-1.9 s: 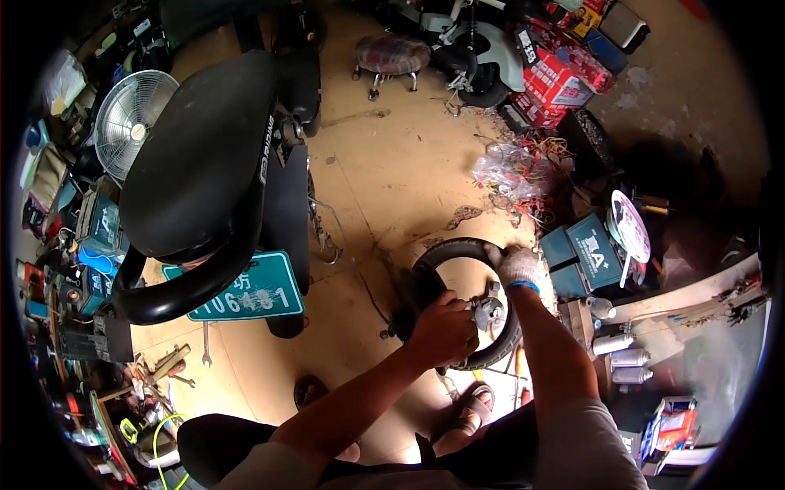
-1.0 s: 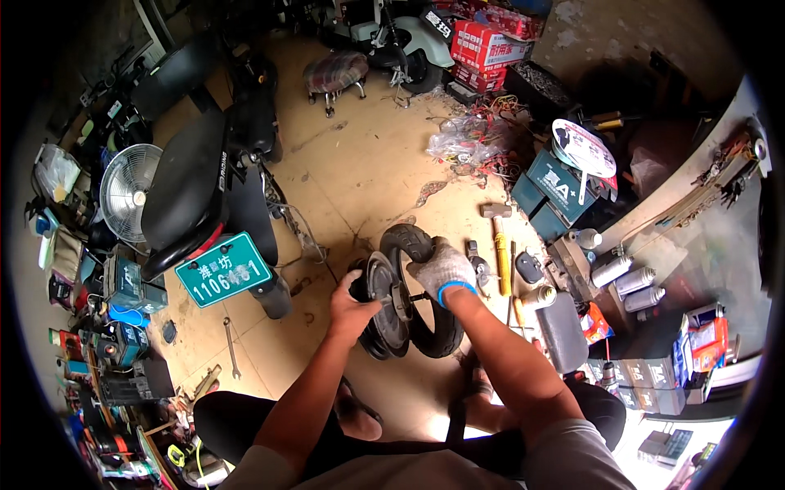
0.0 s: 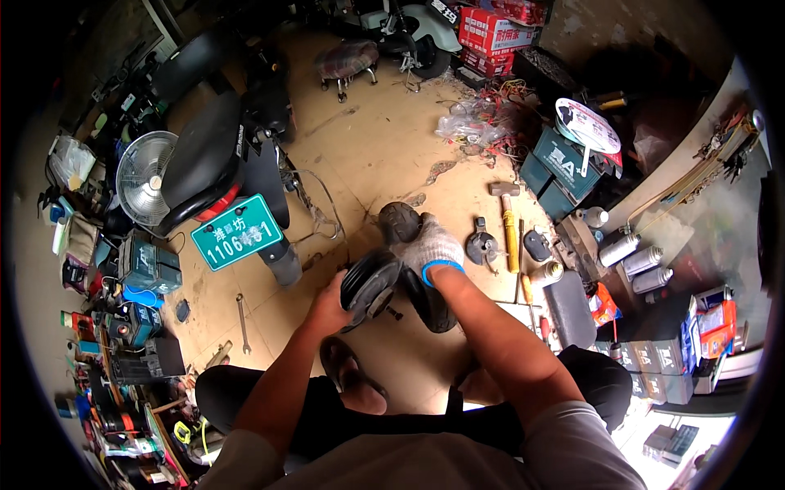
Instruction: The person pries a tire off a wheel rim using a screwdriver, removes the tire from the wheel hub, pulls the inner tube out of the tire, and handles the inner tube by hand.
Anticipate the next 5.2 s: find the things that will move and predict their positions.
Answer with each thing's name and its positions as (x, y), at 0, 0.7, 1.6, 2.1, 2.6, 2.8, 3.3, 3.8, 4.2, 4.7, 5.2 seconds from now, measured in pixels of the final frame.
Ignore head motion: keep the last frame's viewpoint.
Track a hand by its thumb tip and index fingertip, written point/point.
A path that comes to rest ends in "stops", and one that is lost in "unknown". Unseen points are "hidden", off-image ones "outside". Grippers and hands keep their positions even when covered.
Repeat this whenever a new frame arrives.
black treaded tire: (418, 267) (452, 244) (466, 225) (484, 247) (485, 232) (479, 222) (464, 209) (488, 198) (495, 207) (506, 213) (495, 143)
metal wheel hub motor with rim: (369, 289) (341, 300) (366, 273) stops
black rubber inner tube: hidden hidden hidden hidden hidden hidden hidden (445, 209) (459, 215) (483, 220) (401, 142)
left hand: (356, 308)/(345, 268) (339, 289)/(317, 273) (382, 238)/(360, 227) (441, 197)/(479, 196) (465, 211)/(489, 195) (460, 219)/(489, 188) (385, 173)/(457, 153) (405, 176)/(431, 192) (441, 182)/(436, 193) (495, 252)/(490, 233) (291, 20)/(344, 20)
right hand: (395, 246)/(420, 229) (435, 215)/(446, 215) (470, 207)/(471, 180) (506, 199)/(488, 217) (530, 198)/(513, 211) (524, 193)/(507, 207) (496, 198)/(477, 198) (559, 174)/(522, 181) (510, 255)/(537, 182) (524, 218)/(556, 177) (516, 222)/(571, 139)

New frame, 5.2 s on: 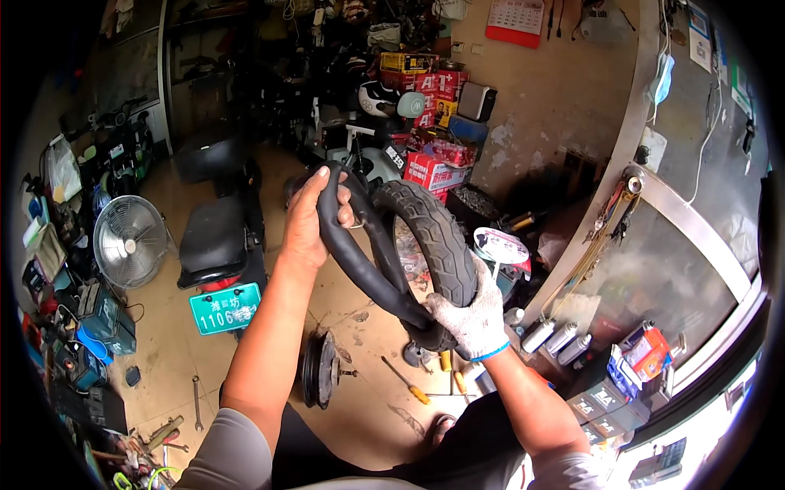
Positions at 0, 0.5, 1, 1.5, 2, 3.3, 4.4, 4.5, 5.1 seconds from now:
black treaded tire: (426, 260) (443, 266) (436, 310) (451, 334) (461, 297) (642, 477) hidden hidden hidden
black rubber inner tube: (374, 255) (395, 233) (345, 270) (364, 318) (355, 267) (383, 264) (407, 251) (406, 252) (415, 255)
left hand: (331, 176)/(351, 180) (416, 275)/(417, 275) (338, 214)/(365, 221) (383, 265)/(384, 271) (366, 259)/(355, 238) (332, 217)/(328, 202) (340, 276)/(346, 265) (338, 271)/(345, 265) (360, 281)/(362, 259)
right hand: (436, 297)/(469, 252) (426, 284)/(458, 255) (448, 301)/(462, 284) (447, 314)/(460, 300) (475, 282)/(493, 269) (515, 310)/(532, 297) (477, 260)/(473, 264) (475, 263)/(472, 266) (475, 273)/(486, 269)

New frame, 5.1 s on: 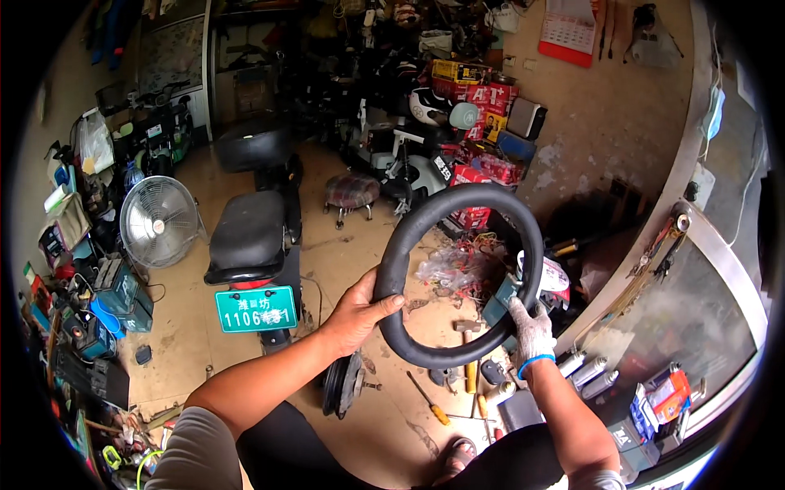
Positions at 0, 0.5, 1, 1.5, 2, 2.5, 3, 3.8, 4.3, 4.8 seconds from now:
black rubber inner tube: (459, 276) (439, 323) (426, 349) (427, 368) (427, 393) (425, 395) (422, 387) (428, 396) (432, 403) (430, 384)
left hand: (403, 300)/(405, 276) (412, 341)/(426, 308) (418, 345)/(414, 307) (417, 332)/(417, 319) (421, 345)/(426, 341) (424, 341)/(425, 336) (403, 318)/(405, 300) (405, 323)/(402, 327) (412, 322)/(408, 332) (400, 298)/(411, 317)
right hand: (516, 299)/(526, 295) (464, 343)/(482, 288) (469, 335)/(479, 308) (455, 336)/(472, 295) (445, 353)/(440, 331) (455, 351)/(453, 342) (464, 352)/(468, 311) (483, 335)/(483, 315) (467, 338)/(480, 307) (476, 326)/(492, 307)

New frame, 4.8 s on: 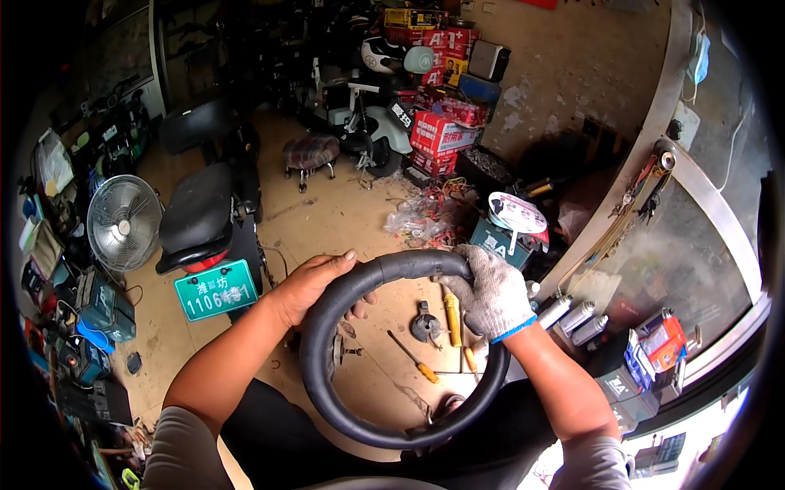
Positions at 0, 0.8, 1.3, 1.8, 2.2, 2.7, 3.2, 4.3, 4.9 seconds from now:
black rubber inner tube: (404, 349) (405, 320) (405, 321) (406, 323) (409, 322) (416, 286) (409, 273) (419, 319) (427, 335)
left hand: (356, 257)/(373, 277) (372, 287)/(382, 293) (373, 289)/(383, 293) (374, 291)/(384, 295) (380, 309)/(396, 293) (404, 303)/(409, 273) (405, 303)/(398, 276) (397, 303)/(387, 303) (395, 306)/(389, 309)
right hand: (448, 280)/(463, 256) (446, 285)/(459, 260) (445, 288)/(459, 262) (446, 288)/(460, 262) (448, 291)/(456, 254) (398, 330)/(422, 273) (419, 319)/(424, 278) (407, 325)/(418, 300) (419, 330)/(413, 311)

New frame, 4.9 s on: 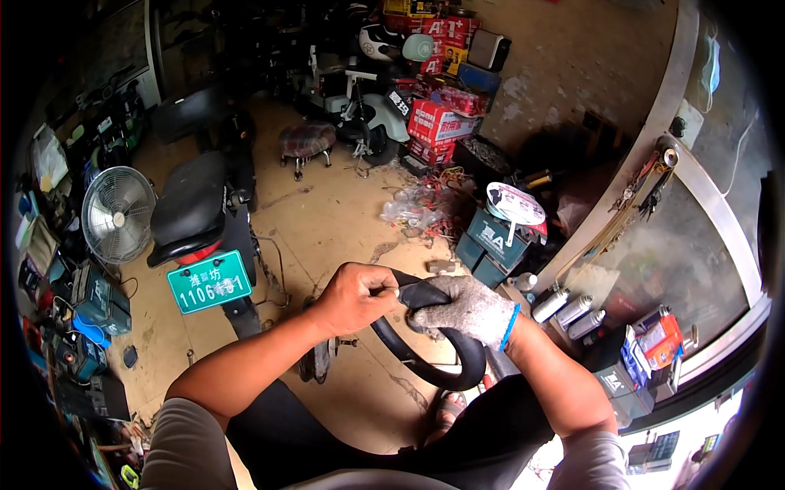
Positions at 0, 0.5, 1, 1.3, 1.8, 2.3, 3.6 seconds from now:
black rubber inner tube: (426, 328) (430, 317) (409, 313) (415, 321) (428, 340) (427, 343) (438, 290)
left hand: (393, 298)/(386, 302) (413, 312)/(391, 305) (396, 321)/(376, 320) (396, 326)/(380, 328) (396, 343)/(374, 344) (405, 341)/(394, 333) (404, 337)/(388, 336)
right hand: (417, 323)/(411, 303) (414, 323)/(421, 304) (406, 336)/(419, 314) (407, 344)/(422, 319) (436, 358)/(452, 343) (431, 354)/(439, 343) (441, 342)/(434, 328)

